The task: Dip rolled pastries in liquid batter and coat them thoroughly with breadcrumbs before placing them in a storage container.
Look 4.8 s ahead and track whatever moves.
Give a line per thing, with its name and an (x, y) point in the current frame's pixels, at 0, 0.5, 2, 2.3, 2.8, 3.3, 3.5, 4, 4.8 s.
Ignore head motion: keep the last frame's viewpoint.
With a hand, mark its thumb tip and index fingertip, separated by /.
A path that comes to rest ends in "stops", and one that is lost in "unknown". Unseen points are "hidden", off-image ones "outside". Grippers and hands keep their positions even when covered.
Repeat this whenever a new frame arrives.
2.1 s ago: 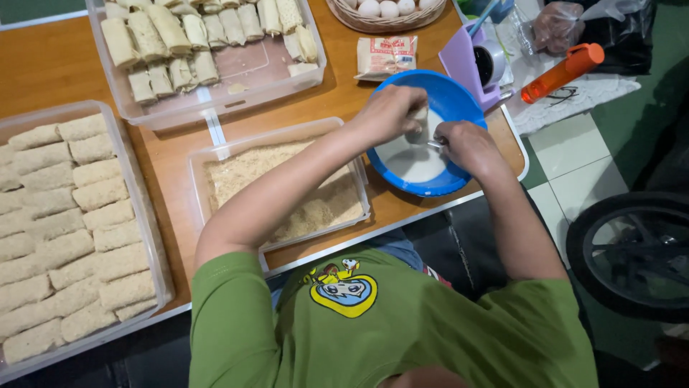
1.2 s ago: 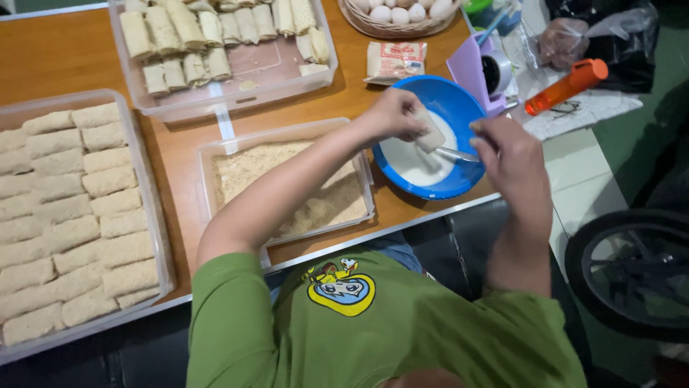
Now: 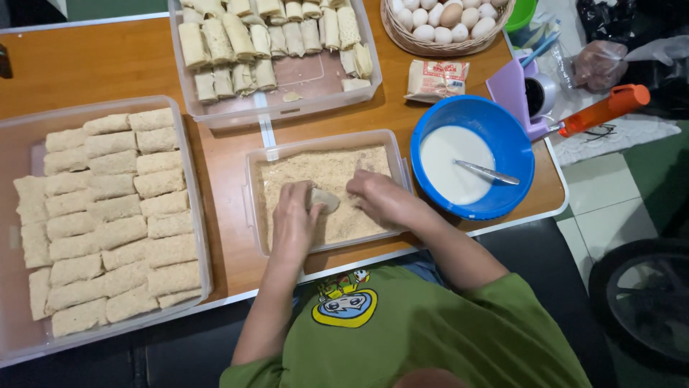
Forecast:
left hand: (321, 205)/(310, 185) (312, 210)/(304, 186) (305, 200)/(304, 180) (307, 204)/(309, 189) (317, 212)/(307, 188) (307, 218)/(301, 198) (302, 207)/(300, 196) (300, 208)/(295, 173) (318, 218)/(305, 177)
right hand: (356, 205)/(354, 198) (326, 205)/(326, 200) (332, 205)/(322, 192) (325, 201)/(324, 195) (340, 209)/(338, 191) (374, 212)/(366, 197) (359, 200)/(359, 191) (330, 220)/(307, 178) (369, 221)/(360, 195)

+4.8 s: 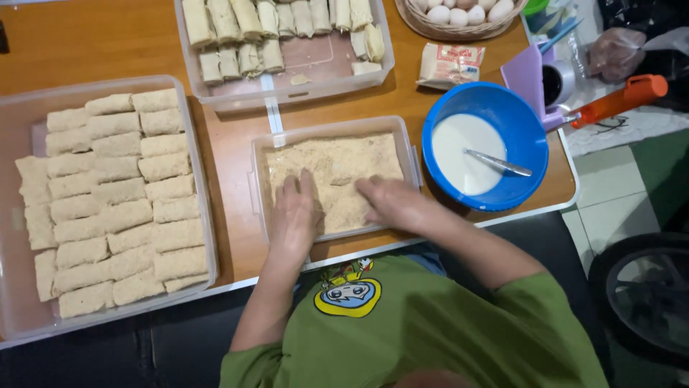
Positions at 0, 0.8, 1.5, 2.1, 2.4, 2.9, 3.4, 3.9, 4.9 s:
left hand: (318, 213)/(306, 173) (318, 195)/(318, 169) (323, 200)/(323, 177) (299, 200)/(299, 168) (306, 204)/(304, 167) (319, 198)/(313, 169) (317, 200)/(318, 169) (317, 194)/(286, 155) (321, 202)/(319, 175)
right hand: (369, 217)/(361, 191) (346, 203)/(327, 169) (346, 209)/(335, 168) (328, 219)/(316, 218) (337, 201)/(330, 189) (342, 215)/(327, 172) (343, 219)/(334, 170) (334, 177)/(338, 145) (348, 215)/(340, 168)

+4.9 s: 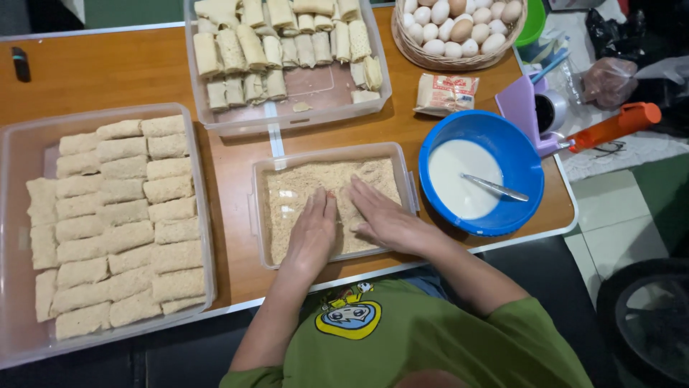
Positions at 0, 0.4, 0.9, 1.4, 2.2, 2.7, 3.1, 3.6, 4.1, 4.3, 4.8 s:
left hand: (329, 220)/(328, 194) (325, 220)/(325, 190) (319, 234)/(311, 199) (322, 215)/(330, 192) (351, 242)/(352, 212) (351, 241)/(347, 219) (312, 200)/(289, 169) (306, 179)/(297, 150) (322, 199)/(332, 174) (328, 201)/(333, 181) (312, 209)/(319, 170)
right hand: (355, 233)/(348, 188) (351, 231)/(346, 191) (370, 226)/(361, 186) (358, 207)/(356, 195) (364, 245)/(361, 204) (370, 227)/(364, 200) (341, 172)/(342, 161) (309, 171)/(298, 154) (354, 195)/(339, 174) (353, 212)/(340, 177) (339, 200)/(337, 164)

